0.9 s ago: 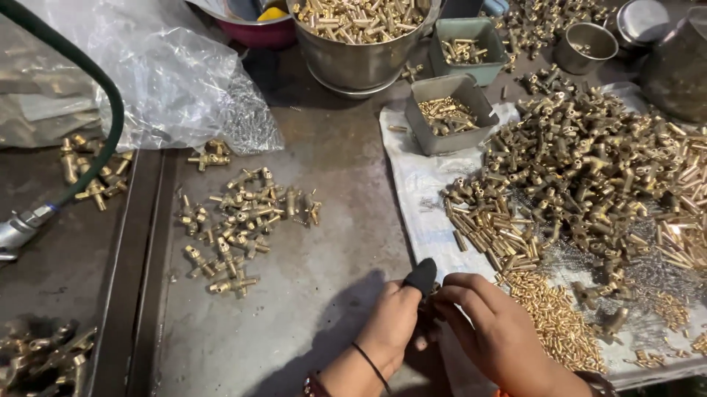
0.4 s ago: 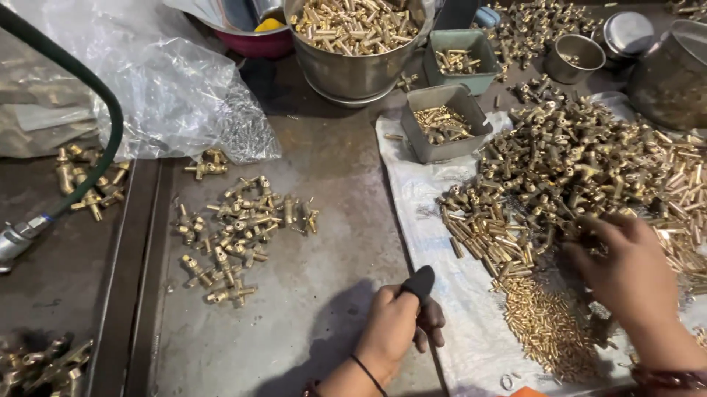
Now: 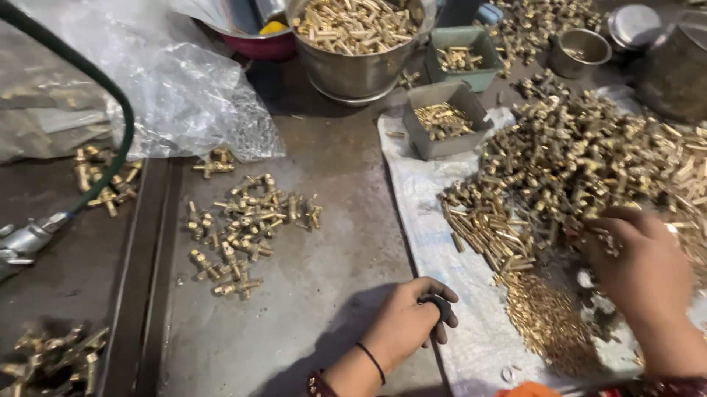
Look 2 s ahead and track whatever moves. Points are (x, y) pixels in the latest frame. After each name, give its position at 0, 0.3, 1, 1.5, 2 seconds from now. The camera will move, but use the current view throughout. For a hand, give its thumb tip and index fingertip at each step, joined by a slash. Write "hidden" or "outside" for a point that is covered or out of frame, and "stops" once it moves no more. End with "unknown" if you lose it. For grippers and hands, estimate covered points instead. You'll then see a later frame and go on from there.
left hand: (433, 311)/(451, 303) (442, 314)/(451, 302) (444, 317)/(459, 298) (452, 306)/(446, 293) (455, 316)/(444, 302)
right hand: (583, 236)/(591, 226) (580, 239)/(591, 229) (440, 229)/(434, 218) (443, 195)/(437, 182) (430, 210)/(420, 194)

